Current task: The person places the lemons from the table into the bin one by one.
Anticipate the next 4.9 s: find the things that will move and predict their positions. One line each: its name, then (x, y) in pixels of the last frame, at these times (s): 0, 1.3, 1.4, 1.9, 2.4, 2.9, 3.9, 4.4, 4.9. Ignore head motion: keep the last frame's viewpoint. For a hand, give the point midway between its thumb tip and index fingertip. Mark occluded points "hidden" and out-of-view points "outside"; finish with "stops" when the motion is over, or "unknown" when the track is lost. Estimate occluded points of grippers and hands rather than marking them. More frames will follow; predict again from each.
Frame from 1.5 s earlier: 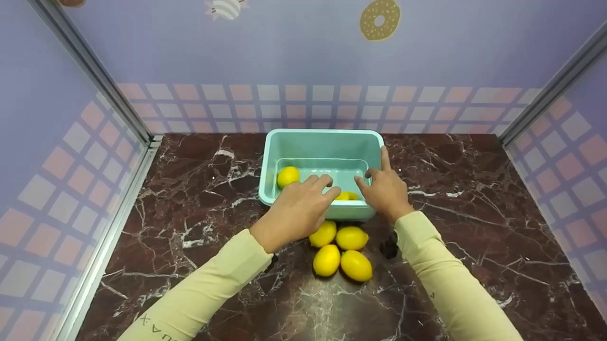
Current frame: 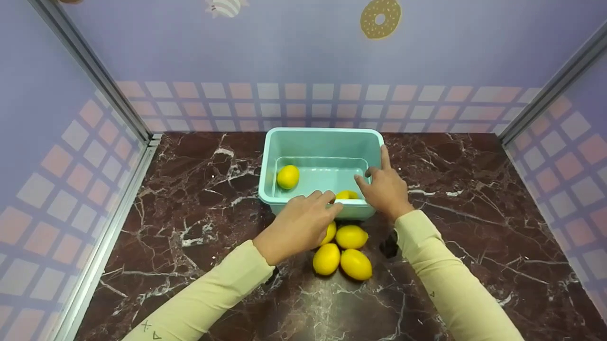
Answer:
left hand: (328, 211) (328, 218) (329, 219) (329, 221) (328, 225) (327, 229) stops

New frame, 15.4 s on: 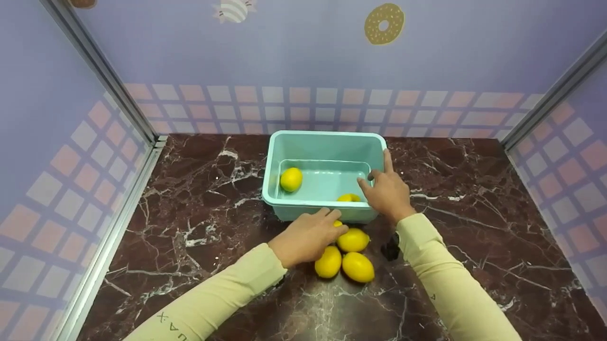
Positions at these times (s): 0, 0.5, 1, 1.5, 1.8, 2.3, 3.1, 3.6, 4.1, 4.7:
yellow lemon: (329, 229) (330, 227) (332, 224) (334, 219) (333, 216) (333, 209) (331, 200) (330, 195) (329, 189) (329, 184)
left hand: (331, 231) (333, 229) (334, 227) (334, 223) (333, 220) (334, 213) (331, 205) (330, 202) (330, 196) (331, 191)

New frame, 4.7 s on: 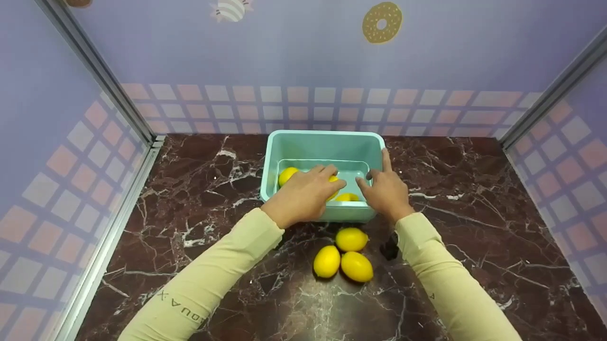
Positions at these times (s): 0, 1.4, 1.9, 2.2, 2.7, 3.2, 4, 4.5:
yellow lemon: (327, 184) (325, 180) (326, 180) (326, 180) (327, 178) (295, 198) stops
left hand: (329, 190) (328, 183) (329, 182) (329, 182) (330, 179) (331, 176) (326, 179) (326, 185)

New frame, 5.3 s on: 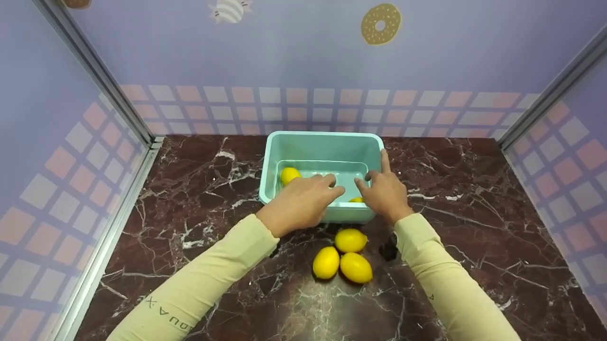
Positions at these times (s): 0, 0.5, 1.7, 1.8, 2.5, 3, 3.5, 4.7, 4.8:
left hand: (327, 196) (331, 202) (330, 213) (331, 215) (331, 222) (331, 228) (332, 229) (331, 238) (331, 239)

